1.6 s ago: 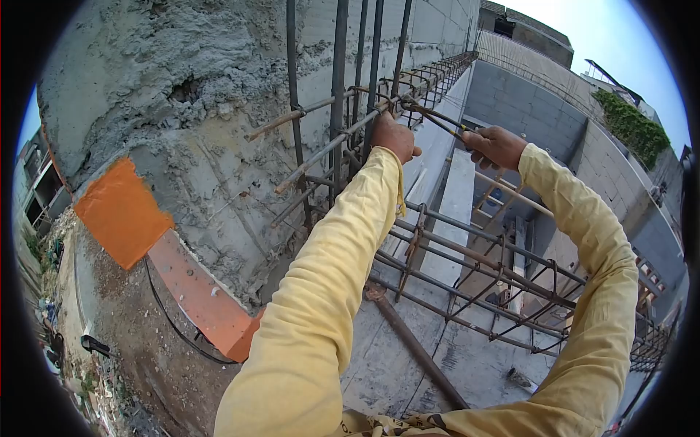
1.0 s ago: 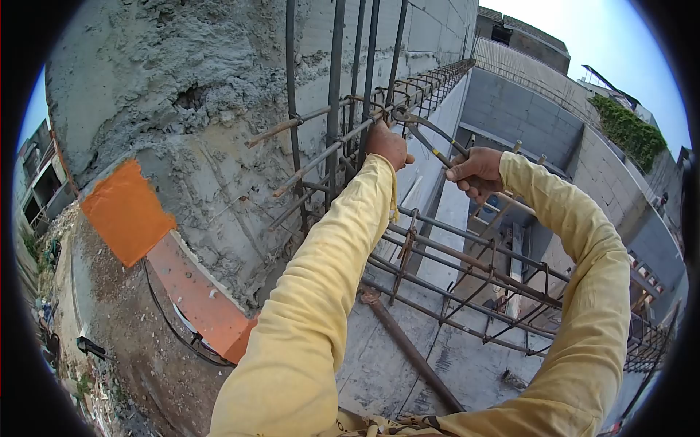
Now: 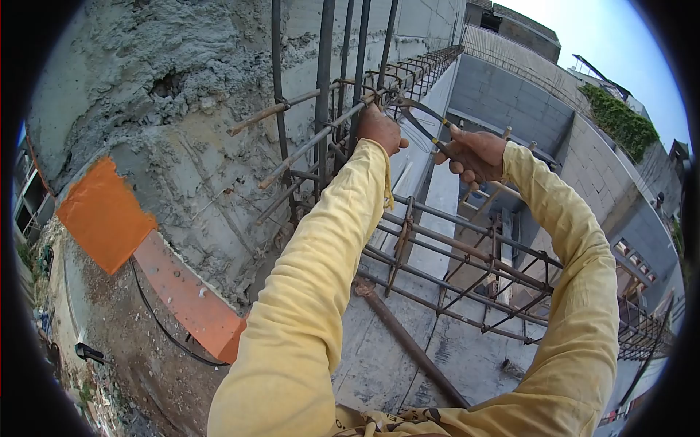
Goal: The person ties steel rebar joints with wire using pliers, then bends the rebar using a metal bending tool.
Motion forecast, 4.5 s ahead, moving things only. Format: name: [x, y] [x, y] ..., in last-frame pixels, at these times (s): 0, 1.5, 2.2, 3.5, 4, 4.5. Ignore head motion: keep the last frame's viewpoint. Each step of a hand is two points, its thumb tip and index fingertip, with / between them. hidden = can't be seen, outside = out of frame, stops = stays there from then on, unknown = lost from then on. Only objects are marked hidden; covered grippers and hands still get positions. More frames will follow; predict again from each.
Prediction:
steel pliers with yellow-banded handles: [431, 125] [504, 176] [488, 355] hidden hidden [460, 342]
thin steel tie wire: hidden [503, 142] [441, 330] [346, 366] [328, 358] [327, 351]
left hand: [381, 120]/[375, 104] [469, 183]/[444, 145] [425, 343]/[435, 339] [332, 377]/[343, 376] [327, 377]/[328, 354] [317, 368]/[317, 357]
right hand: [452, 126]/[441, 161] [552, 218]/[549, 201] [535, 369]/[530, 352] [373, 366]/[368, 347] [343, 362]/[341, 349] [341, 352]/[346, 346]

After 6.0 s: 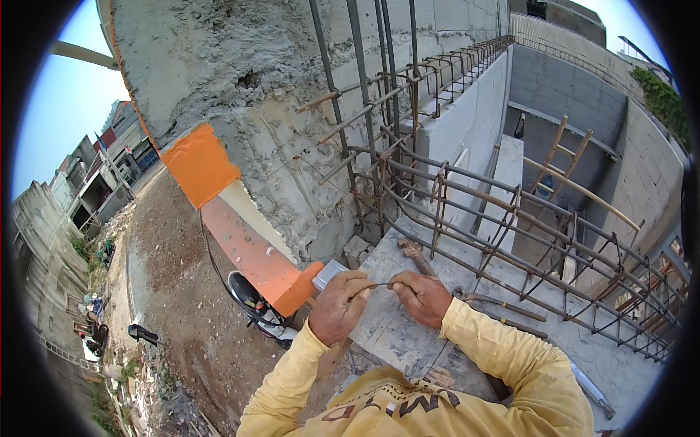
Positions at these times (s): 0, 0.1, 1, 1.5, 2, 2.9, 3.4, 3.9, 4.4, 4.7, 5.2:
thin steel tie wire: [381, 285] [379, 282] [412, 199] [396, 164] [402, 132] [416, 151] [406, 130] [423, 157] [430, 152] [425, 153] [446, 117]
left hand: [363, 292]/[370, 281] [369, 287]/[373, 276] [395, 215]/[398, 207] [388, 178]/[406, 183] [397, 146]/[416, 140] [392, 140]/[392, 176] [357, 133]/[370, 160] [375, 144]/[390, 173] [402, 165]/[420, 158] [392, 164]/[405, 155] [336, 146]/[339, 133]
right hand: [397, 289]/[393, 286] [396, 289]/[392, 283] [437, 189]/[432, 181] [412, 157]/[418, 143] [411, 120]/[417, 129] [433, 171]/[428, 154] [436, 140]/[439, 116] [429, 160]/[431, 149] [436, 136]/[436, 132] [435, 138]/[439, 137] [459, 98]/[455, 88]

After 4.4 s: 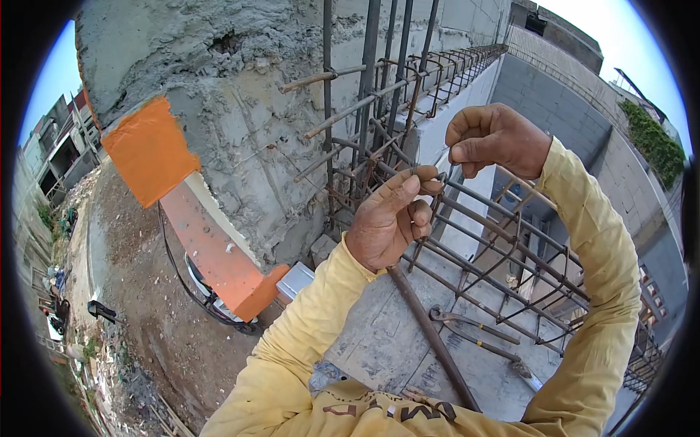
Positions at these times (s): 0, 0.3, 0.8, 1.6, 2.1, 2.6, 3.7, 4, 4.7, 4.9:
thin steel tie wire: [442, 167] [433, 165] [452, 123] [407, 106] [403, 109] [401, 113] hidden hidden hidden hidden
left hand: [406, 177]/[427, 172] [390, 173]/[406, 162] [327, 143]/[331, 125] [343, 89]/[357, 90] [352, 84]/[363, 102] [367, 104]/[366, 111] [369, 111]/[363, 110] [369, 105]/[367, 109] [368, 110]/[369, 108] [375, 109]/[378, 109]
right hand: [454, 152]/[452, 145] [450, 152]/[451, 150] [471, 105]/[468, 94] [427, 112]/[421, 105] [416, 114]/[419, 107] [412, 113]/[416, 109] [408, 114]/[408, 112] [409, 115]/[407, 112] [407, 109]/[399, 101] [407, 105]/[397, 98]

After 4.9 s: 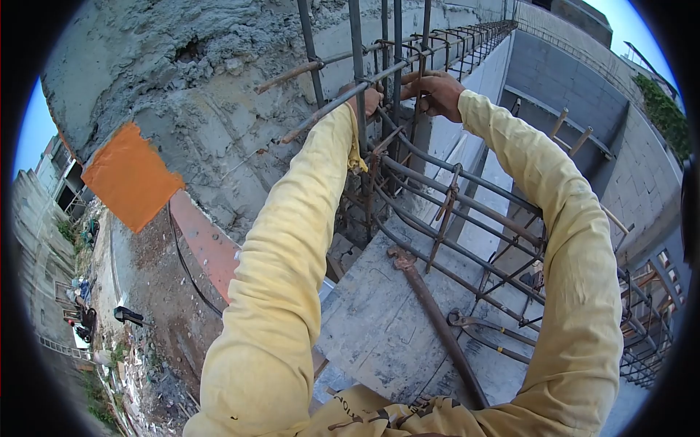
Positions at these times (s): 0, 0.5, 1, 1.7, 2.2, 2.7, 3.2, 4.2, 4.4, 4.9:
right hand: [412, 89]/[402, 82] [412, 107]/[413, 99] [412, 107]/[412, 102] [405, 109]/[411, 114] [406, 109]/[401, 108] [406, 110]/[402, 105] [403, 110]/[423, 76] [413, 93]/[417, 84] [412, 89]/[408, 85] [406, 69]/[392, 87]

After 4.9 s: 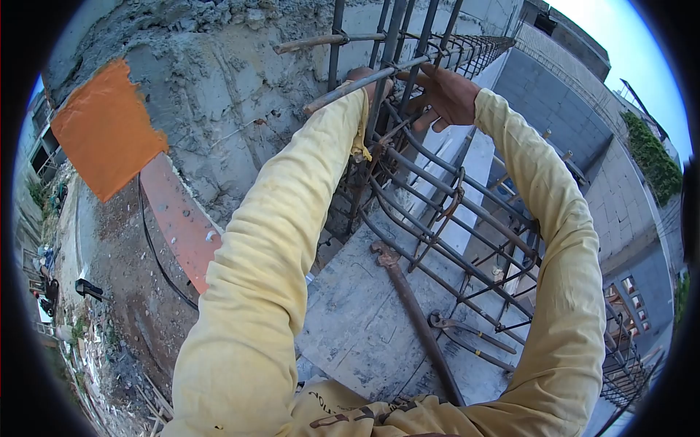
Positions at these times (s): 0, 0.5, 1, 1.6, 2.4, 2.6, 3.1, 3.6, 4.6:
left hand: [391, 81]/[385, 81] [391, 88]/[384, 84] [380, 85]/[375, 86] [381, 83]/[382, 88] [385, 81]/[386, 91] [387, 82]/[383, 91] [387, 86]/[386, 87] [383, 92]/[381, 90] [391, 82]/[397, 86]
right hand: [423, 65]/[402, 80] [421, 60]/[393, 84] [425, 63]/[397, 90] [423, 71]/[401, 95] [423, 78]/[409, 94] [417, 82]/[408, 94] [416, 78]/[407, 90] [416, 93]/[403, 79] [413, 93]/[400, 82]

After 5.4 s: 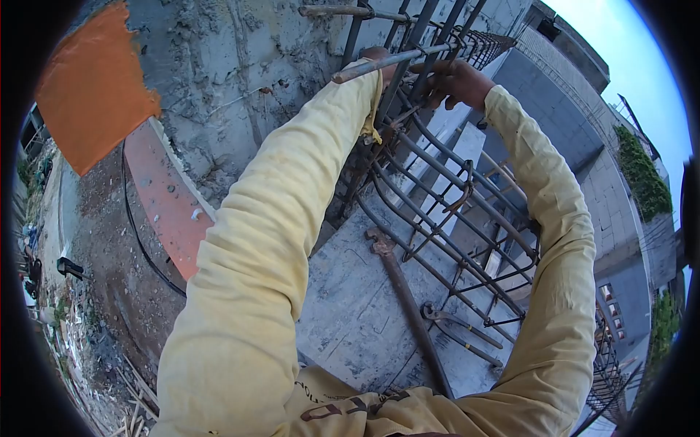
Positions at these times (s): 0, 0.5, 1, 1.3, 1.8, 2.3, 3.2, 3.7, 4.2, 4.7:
steel pliers with yellow-banded handles: [462, 332] [462, 332] [457, 326] [455, 329] [589, 274] [496, 95] [462, 70] [461, 79] [463, 83] [464, 85]
left hand: [400, 67]/[404, 73] [388, 72]/[387, 74] [404, 74]/[400, 72] [412, 73]/[404, 71] [399, 74]/[393, 77] [392, 72]/[386, 72] [393, 81]/[394, 76] [373, 82]/[397, 78] [381, 77]/[392, 73] [380, 85]/[397, 73]
right hand: [435, 81]/[418, 72] [544, 138]/[538, 132] [461, 359]/[472, 343] [469, 350]/[472, 341] [554, 323]/[573, 293] [532, 129]/[518, 109] [489, 100]/[465, 84] [486, 112]/[466, 92] [484, 116]/[472, 93] [483, 107]/[475, 86]

